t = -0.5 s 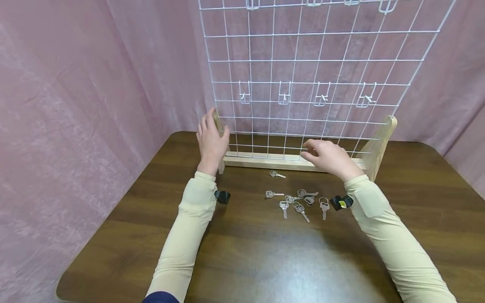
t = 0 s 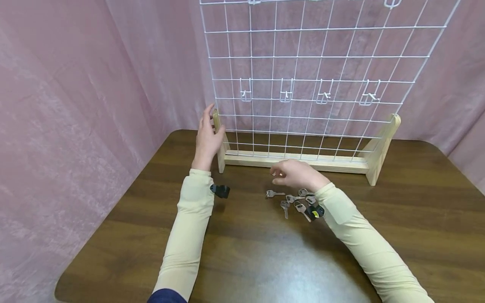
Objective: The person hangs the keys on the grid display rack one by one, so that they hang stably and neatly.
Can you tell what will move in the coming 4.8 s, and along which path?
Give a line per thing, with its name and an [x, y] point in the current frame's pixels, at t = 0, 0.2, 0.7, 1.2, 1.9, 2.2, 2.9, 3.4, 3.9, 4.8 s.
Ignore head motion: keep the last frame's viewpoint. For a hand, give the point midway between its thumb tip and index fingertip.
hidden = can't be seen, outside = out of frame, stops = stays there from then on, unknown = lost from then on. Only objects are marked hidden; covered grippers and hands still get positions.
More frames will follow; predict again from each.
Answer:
silver key with ring: [274, 194] [274, 194] [269, 194] [269, 193] [274, 187] [274, 186] [275, 184] [275, 184] [274, 180] [273, 180]
right hand: [270, 178] [267, 184] [267, 192] [269, 194] [271, 184] [271, 182] [273, 180] [273, 179] [272, 172] [273, 174]

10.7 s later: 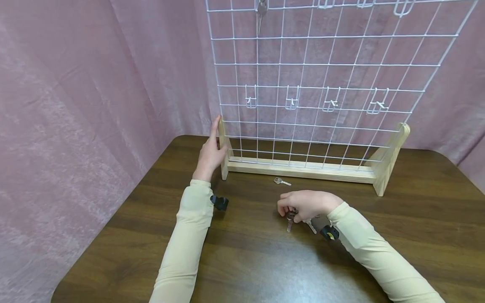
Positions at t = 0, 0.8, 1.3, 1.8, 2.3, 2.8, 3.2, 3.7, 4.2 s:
silver key with ring: [290, 221] [292, 219] [295, 222] [293, 219] [292, 196] [294, 183] [296, 170] [303, 164] [315, 139]
right hand: [288, 217] [289, 214] [286, 209] [287, 204] [288, 187] [290, 171] [292, 163] [301, 150] [317, 124]

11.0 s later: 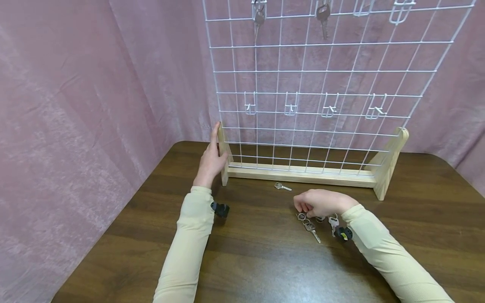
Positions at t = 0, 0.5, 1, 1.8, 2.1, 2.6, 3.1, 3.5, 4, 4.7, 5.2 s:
silver key with ring: [303, 215] hidden hidden hidden hidden hidden [310, 212] [310, 209] [314, 201] [322, 190] [324, 184]
right hand: [303, 212] [292, 214] [293, 215] [297, 218] [300, 221] [303, 216] [304, 208] [304, 205] [309, 195] [317, 183] [319, 177]

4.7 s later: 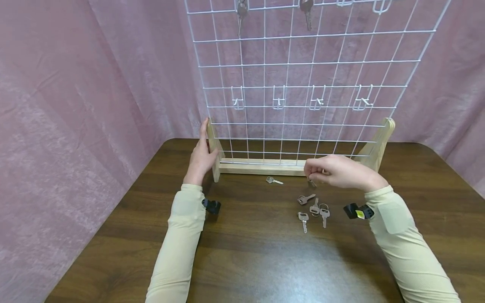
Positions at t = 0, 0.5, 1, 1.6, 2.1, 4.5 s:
silver key with ring: [311, 184] [313, 178] [315, 171] [313, 166] [317, 158] hidden
right hand: [307, 177] [309, 171] [312, 167] [314, 159] [317, 149] unknown

